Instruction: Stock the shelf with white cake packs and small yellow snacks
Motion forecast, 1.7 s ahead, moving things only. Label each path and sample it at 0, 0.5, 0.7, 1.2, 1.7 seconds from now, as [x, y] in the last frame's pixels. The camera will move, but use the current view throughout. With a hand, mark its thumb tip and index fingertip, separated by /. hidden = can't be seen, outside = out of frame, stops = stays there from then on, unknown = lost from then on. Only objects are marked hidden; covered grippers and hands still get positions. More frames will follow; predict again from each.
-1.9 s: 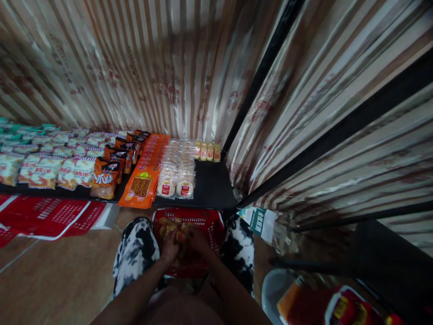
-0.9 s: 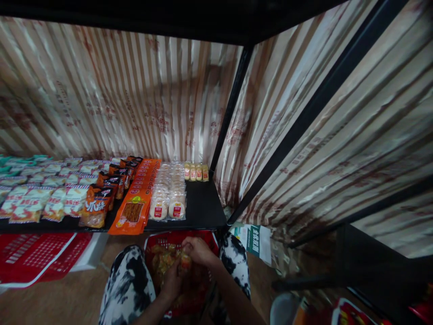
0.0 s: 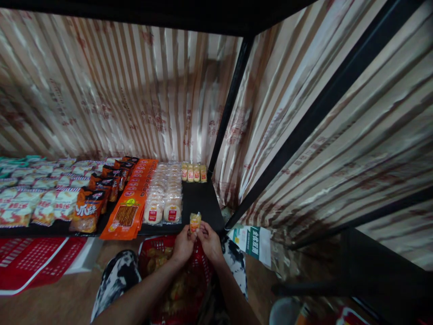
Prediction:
small yellow snack pack: [195, 222] [200, 214] [200, 208] [200, 188] [203, 176]
left hand: [195, 233]/[196, 228] [195, 214]/[193, 203] [196, 206]/[197, 198] [197, 186]/[198, 184] [197, 171]/[198, 168]
right hand: [198, 229]/[196, 223] [203, 220]/[201, 213] [203, 215]/[201, 208] [205, 201]/[205, 193] [200, 188]/[206, 179]

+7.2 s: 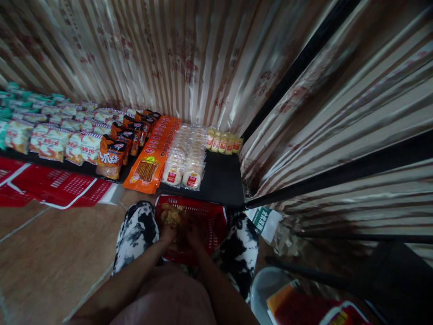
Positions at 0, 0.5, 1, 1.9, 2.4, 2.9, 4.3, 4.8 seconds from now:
small yellow snack pack: hidden hidden hidden [186, 223] [189, 226] [191, 227] [208, 211] [216, 202]
right hand: [187, 227]/[184, 225] [184, 232]/[182, 219] [183, 228]/[180, 218] [194, 221]/[189, 219] [195, 217]/[191, 219] [194, 212]/[191, 215] [209, 211]/[207, 206] [218, 203]/[217, 197]

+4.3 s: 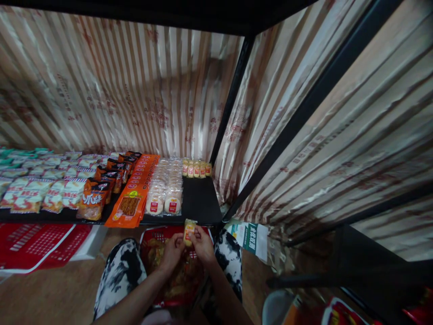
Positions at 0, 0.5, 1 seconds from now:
small yellow snack pack: [189, 232] [195, 221] [197, 208]
left hand: [188, 242]/[187, 238] [185, 236]/[189, 228] [190, 225]/[193, 215]
right hand: [190, 232]/[188, 228] [196, 222]/[196, 216] [197, 209]/[199, 204]

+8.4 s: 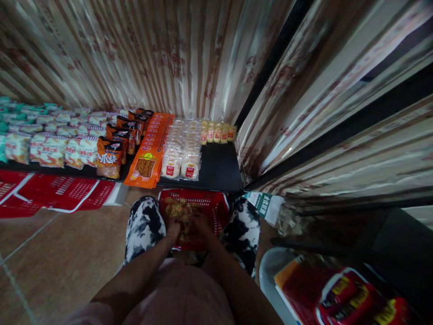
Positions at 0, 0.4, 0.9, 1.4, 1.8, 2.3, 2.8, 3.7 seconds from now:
small yellow snack pack: hidden [185, 217] [191, 212] [192, 211] [193, 208] [200, 206] [208, 202] [217, 181]

